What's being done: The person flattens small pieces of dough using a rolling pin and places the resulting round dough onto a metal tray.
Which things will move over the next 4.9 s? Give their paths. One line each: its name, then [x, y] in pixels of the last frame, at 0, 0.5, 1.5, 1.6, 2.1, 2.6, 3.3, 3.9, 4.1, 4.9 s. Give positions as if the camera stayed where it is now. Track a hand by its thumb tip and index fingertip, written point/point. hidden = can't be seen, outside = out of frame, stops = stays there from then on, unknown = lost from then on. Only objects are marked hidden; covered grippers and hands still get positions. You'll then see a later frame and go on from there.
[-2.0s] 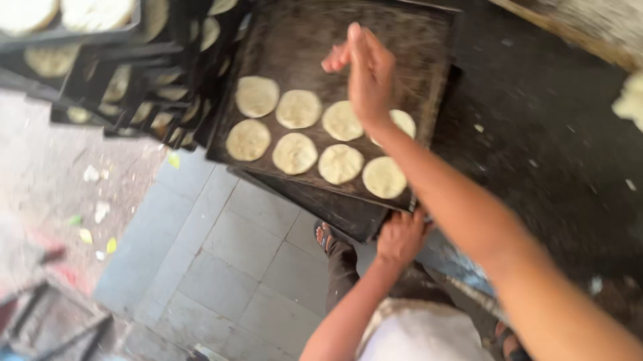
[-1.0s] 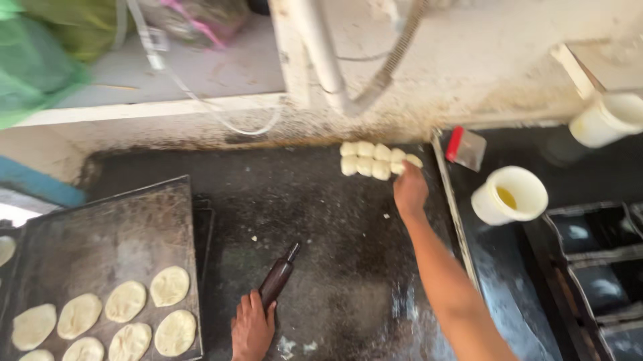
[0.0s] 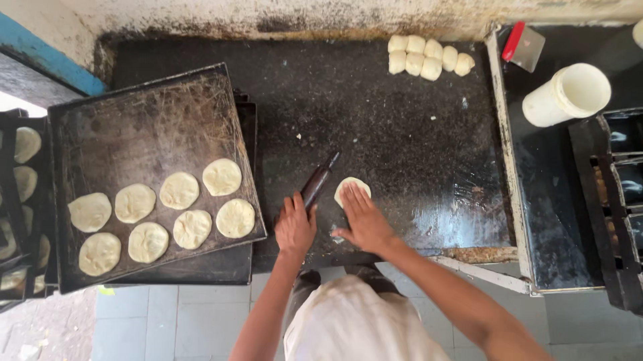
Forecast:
dark wooden rolling pin: [314, 186] [342, 198] [316, 218] [321, 224] [308, 193] [286, 214] [309, 198] [335, 201] [328, 226] [298, 239]
small dough piece: [353, 193] [352, 214] [225, 144] [233, 145] [213, 145] stops
small dough piece: [464, 64] [464, 64] [464, 64] [464, 64] [464, 64] [411, 132] [342, 201] [176, 156] stops
left hand: [315, 211]/[296, 196] [342, 212]/[321, 194] [319, 233]/[301, 219] [322, 235]/[304, 220] [309, 208]/[288, 198] [295, 226]/[271, 219] [306, 219]/[289, 206] [336, 215]/[315, 196] [334, 240]/[318, 218] [308, 240]/[290, 231]
right hand: [332, 230]/[348, 185] [359, 176]/[356, 169] [239, 133]/[234, 133] [247, 165]/[239, 156] [425, 115]/[427, 105] [406, 160]/[405, 141] [336, 220]/[334, 186] [355, 178]/[354, 174] [362, 196]/[364, 182] [190, 141]/[170, 127]

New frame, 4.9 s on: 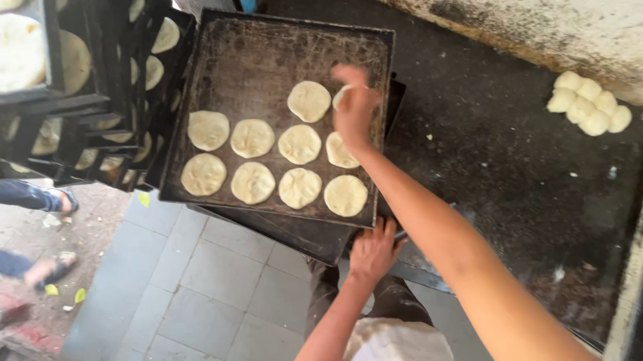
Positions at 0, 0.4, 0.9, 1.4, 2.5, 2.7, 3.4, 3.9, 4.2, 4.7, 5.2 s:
dark wooden rolling pin: [394, 237] [402, 229] [416, 210] [422, 207] [432, 231] [406, 203] [401, 231] [400, 227] [375, 237] [395, 220] [409, 213]
small dough piece: [595, 123] [595, 123] [623, 124] [509, 183] [464, 222] [454, 221] [270, 99] stops
small dough piece: [620, 118] [620, 118] [620, 118] [620, 118] [620, 118] [620, 118] [620, 118] [620, 118] [621, 135] [489, 208] [471, 232]
left hand: [404, 243]/[389, 225] [404, 240]/[388, 223] [423, 224]/[398, 212] [420, 223]/[398, 211] [432, 250]/[424, 225] [407, 226]/[387, 212] [410, 235]/[398, 218] [396, 241]/[377, 221] [382, 242]/[365, 221] [397, 237]/[375, 224] [407, 231]/[388, 220]
right hand: [341, 97]/[332, 76] [422, 161]/[424, 148] [601, 142]/[616, 124] [501, 200]/[501, 181] [486, 220]/[495, 207] [454, 212]/[457, 203] [286, 67]/[279, 68] [550, 187]/[555, 206] [623, 147]/[627, 126] [487, 214]/[500, 187] [432, 267]/[454, 228]

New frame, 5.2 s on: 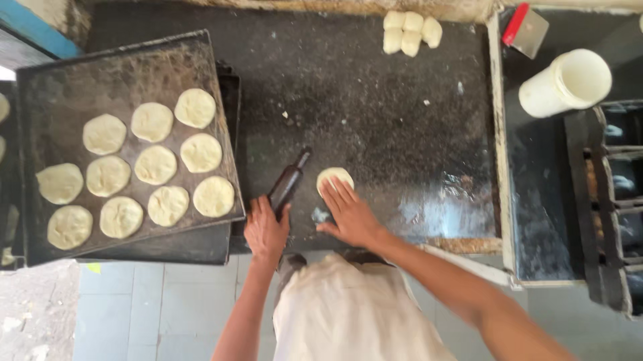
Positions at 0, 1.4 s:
small dough piece: [335, 183] outside
left hand: [287, 205]/[266, 201] [298, 192]/[283, 180]
right hand: [316, 227]/[320, 185] [16, 143]/[19, 143]

